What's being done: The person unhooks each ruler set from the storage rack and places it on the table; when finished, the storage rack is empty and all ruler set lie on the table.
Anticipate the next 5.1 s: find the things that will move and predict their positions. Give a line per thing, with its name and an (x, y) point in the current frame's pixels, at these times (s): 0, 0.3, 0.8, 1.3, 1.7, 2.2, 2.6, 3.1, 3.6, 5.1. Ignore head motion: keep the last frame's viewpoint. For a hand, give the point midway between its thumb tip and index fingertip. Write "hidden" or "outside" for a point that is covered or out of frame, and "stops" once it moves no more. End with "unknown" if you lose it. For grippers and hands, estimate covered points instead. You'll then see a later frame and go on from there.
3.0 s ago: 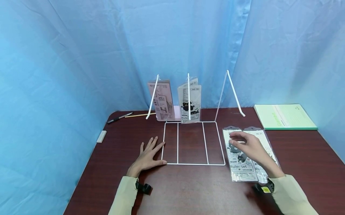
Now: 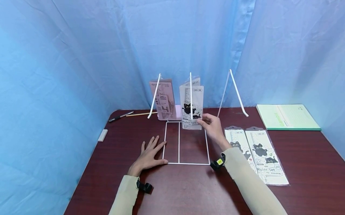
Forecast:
black cat ruler set pack: (192, 107) (192, 109) (192, 111) (192, 114) (193, 116) (193, 120) (193, 123) (193, 127) (194, 131) (194, 140)
right hand: (200, 118) (200, 120) (200, 122) (201, 126) (201, 128) (201, 132) (202, 135) (202, 139) (203, 143) (205, 153)

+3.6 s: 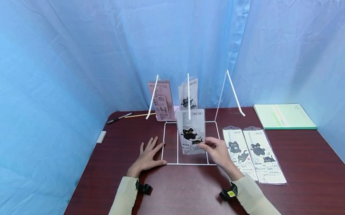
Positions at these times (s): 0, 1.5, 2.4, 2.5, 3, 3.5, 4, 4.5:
black cat ruler set pack: (192, 131) (193, 140) (201, 145) (205, 145) (215, 144) (226, 141) (238, 139) (254, 138)
right hand: (202, 143) (203, 153) (212, 158) (215, 158) (226, 157) (235, 156) (246, 153) (260, 151)

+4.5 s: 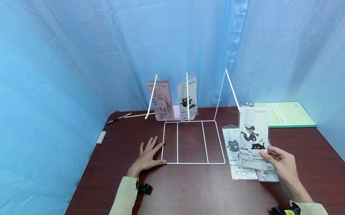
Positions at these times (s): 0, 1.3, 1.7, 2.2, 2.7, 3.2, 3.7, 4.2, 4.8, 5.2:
black cat ruler set pack: (253, 137) (293, 145) (298, 149) (293, 155) (290, 156) stops
right hand: (260, 149) (304, 151) (309, 150) (310, 157) (310, 159) (308, 155) (276, 140) (245, 131) (220, 121) (210, 114)

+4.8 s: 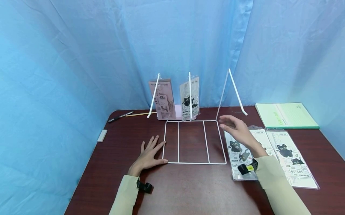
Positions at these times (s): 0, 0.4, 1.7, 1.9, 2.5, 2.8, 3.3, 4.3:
black cat ruler set pack: (190, 98) (190, 98) (190, 98) (190, 98) (189, 100) (189, 102) (189, 104) (191, 110)
right hand: (222, 121) (212, 114) (200, 107) (199, 107) (198, 111) (197, 113) (198, 117) (200, 122)

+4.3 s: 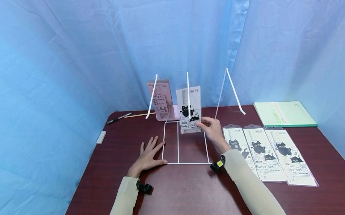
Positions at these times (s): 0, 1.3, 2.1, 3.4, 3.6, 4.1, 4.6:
black cat ruler set pack: (189, 110) (190, 117) (191, 122) (192, 130) (192, 131) (192, 134) (193, 136)
right hand: (199, 122) (200, 130) (201, 133) (202, 141) (203, 142) (204, 144) (205, 147)

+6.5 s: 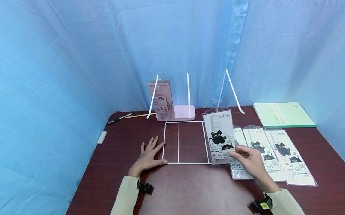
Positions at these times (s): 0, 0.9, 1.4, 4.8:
black cat ruler set pack: (220, 137) (246, 131) (266, 127) hidden
right hand: (232, 150) (256, 147) (276, 143) unknown

